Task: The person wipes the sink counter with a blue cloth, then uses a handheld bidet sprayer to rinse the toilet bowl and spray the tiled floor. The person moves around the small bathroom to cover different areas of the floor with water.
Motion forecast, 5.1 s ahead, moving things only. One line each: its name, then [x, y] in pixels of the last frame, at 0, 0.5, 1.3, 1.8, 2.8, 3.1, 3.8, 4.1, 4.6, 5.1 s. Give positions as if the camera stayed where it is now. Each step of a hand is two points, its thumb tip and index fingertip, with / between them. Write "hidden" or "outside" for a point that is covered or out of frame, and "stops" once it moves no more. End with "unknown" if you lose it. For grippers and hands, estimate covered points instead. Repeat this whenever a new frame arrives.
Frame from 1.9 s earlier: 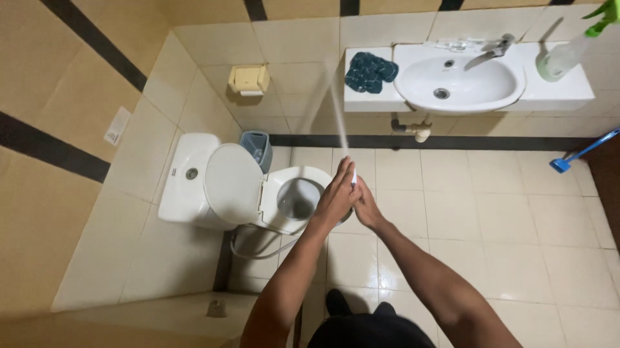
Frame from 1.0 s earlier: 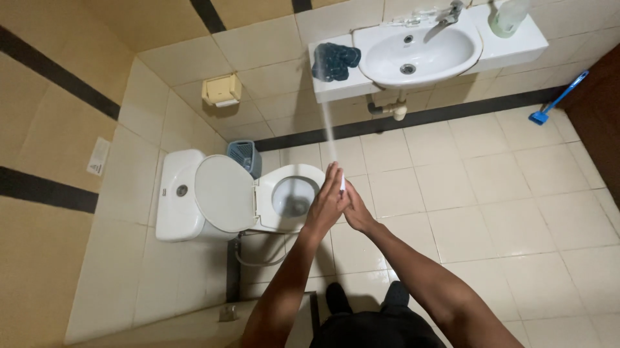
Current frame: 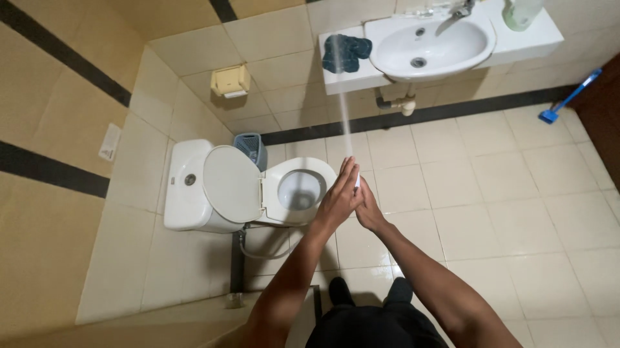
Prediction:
white handheld bidet sprayer with hose: [357, 181] [338, 182] [364, 183] [372, 185] [386, 178] [380, 178] [384, 175] [387, 173] [394, 177] [405, 184]
left hand: [359, 190]/[356, 165] [342, 190]/[334, 165] [365, 193]/[364, 165] [373, 194]/[371, 170] [386, 186]/[388, 161] [380, 187]/[379, 162] [386, 184]/[384, 159] [390, 184]/[388, 157] [394, 185]/[395, 159] [406, 192]/[409, 166]
right hand: [352, 189]/[350, 171] [335, 190]/[331, 173] [357, 193]/[354, 177] [367, 192]/[365, 178] [378, 185]/[381, 169] [374, 185]/[372, 169] [377, 184]/[378, 166] [380, 183]/[382, 164] [386, 183]/[387, 167] [397, 188]/[397, 173]

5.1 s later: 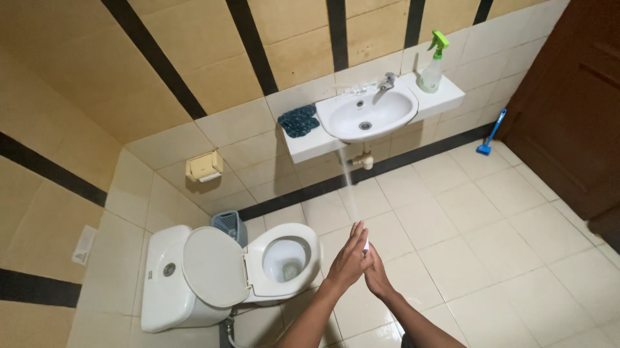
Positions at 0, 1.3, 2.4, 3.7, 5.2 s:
white handheld bidet sprayer with hose: [366, 246] [345, 248] [331, 269] [338, 267] [366, 277]
left hand: [368, 253]/[365, 229] [351, 255]/[341, 235] [335, 272]/[327, 257] [344, 263]/[333, 255] [372, 277]/[366, 263]
right hand: [361, 252]/[359, 237] [343, 262]/[337, 249] [333, 283]/[330, 281] [338, 279]/[337, 275] [365, 296]/[365, 283]

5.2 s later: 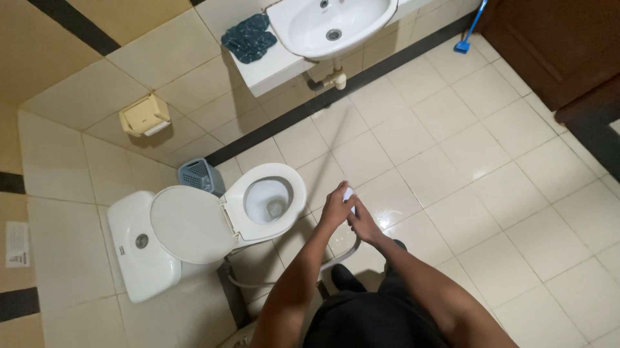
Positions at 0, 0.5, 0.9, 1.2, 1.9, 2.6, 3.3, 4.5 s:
white handheld bidet sprayer with hose: [348, 195] [356, 199] [369, 199] [364, 200] [320, 194] [335, 200] [366, 195] [375, 187]
left hand: [355, 195]/[346, 181] [362, 200]/[355, 185] [375, 199]/[368, 184] [371, 201]/[364, 187] [324, 191]/[314, 181] [340, 198]/[332, 187] [372, 195]/[365, 181] [381, 186]/[375, 171]
right hand: [348, 214]/[347, 201] [354, 212]/[355, 197] [364, 213]/[364, 203] [362, 214]/[362, 205] [321, 208]/[318, 203] [335, 214]/[331, 208] [361, 211]/[359, 204] [369, 199]/[369, 193]

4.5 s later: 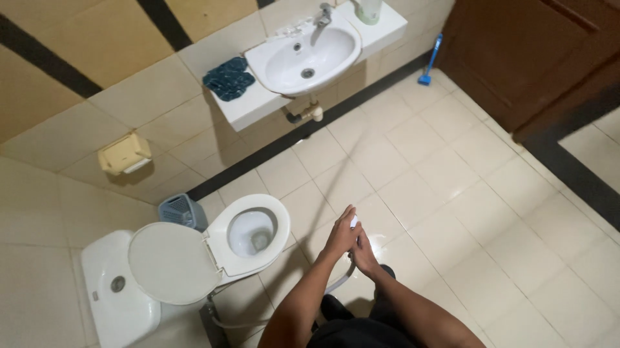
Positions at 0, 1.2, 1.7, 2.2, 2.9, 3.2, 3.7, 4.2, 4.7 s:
white handheld bidet sprayer with hose: [354, 223] [310, 227] [344, 221] [364, 220] [381, 221] [384, 221] [354, 223] [321, 225] [297, 238]
left hand: [359, 223]/[353, 208] [316, 225]/[299, 215] [348, 220]/[336, 207] [367, 221]/[357, 205] [385, 221]/[379, 204] [388, 223]/[383, 205] [358, 223]/[350, 208] [325, 225]/[312, 211] [301, 235]/[283, 225]
right hand: [349, 236]/[348, 229] [314, 243]/[314, 225] [344, 240]/[347, 219] [359, 234]/[362, 219] [372, 234]/[375, 221] [375, 234]/[383, 221] [351, 235]/[351, 225] [319, 241]/[317, 234] [300, 256]/[294, 243]

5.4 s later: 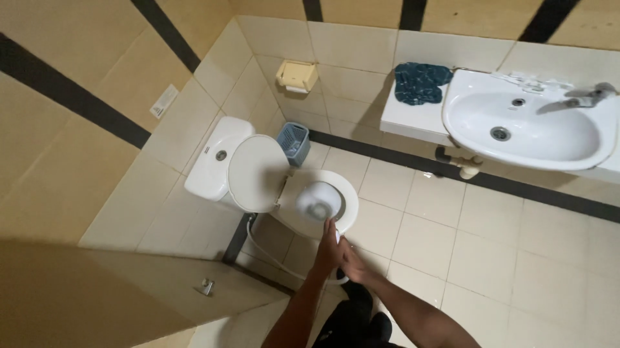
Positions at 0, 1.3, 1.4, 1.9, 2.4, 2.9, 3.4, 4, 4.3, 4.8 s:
white handheld bidet sprayer with hose: [337, 237] [308, 188] [305, 195] [320, 246] [344, 304] [371, 329] [373, 325] [408, 318] [407, 314] [400, 320]
left hand: [342, 237]/[331, 218] [309, 187]/[294, 189] [304, 194]/[289, 200] [314, 252]/[307, 266] [342, 316]/[344, 334] [375, 340]/outside [377, 336]/outside [415, 325]/[433, 338] [413, 321]/[431, 335] [409, 330]/[426, 346]
right hand: [341, 258]/[334, 246] [307, 186]/[300, 187] [314, 196]/[302, 196] [332, 243]/[319, 250] [350, 294]/[343, 308] [376, 317]/[374, 337] [376, 311]/[380, 332] [408, 301]/[418, 320] [407, 297]/[416, 319] [401, 305]/[410, 327]

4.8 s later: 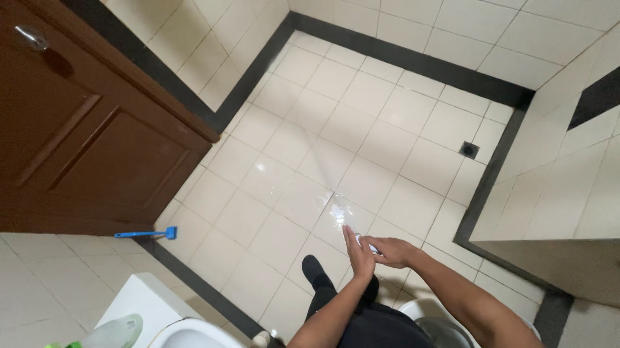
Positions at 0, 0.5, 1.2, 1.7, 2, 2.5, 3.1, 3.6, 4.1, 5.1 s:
white handheld bidet sprayer with hose: [368, 246] [371, 244] [372, 239] [373, 231] [372, 237] [373, 238] [367, 243] [372, 243] [378, 248] [365, 248]
left hand: [360, 237]/[346, 225] [364, 235]/[351, 223] [367, 228]/[354, 220] [366, 220]/[356, 211] [364, 226]/[353, 218] [366, 227]/[354, 218] [359, 232]/[346, 224] [364, 232]/[353, 224] [370, 235]/[361, 227] [358, 238]/[344, 227]
right hand: [368, 258]/[360, 239] [371, 256]/[363, 237] [373, 251]/[367, 233] [373, 243]/[369, 225] [372, 249]/[366, 232] [374, 248]/[369, 232] [369, 255]/[361, 237] [372, 254]/[366, 238] [380, 259]/[373, 243] [365, 260]/[358, 238]

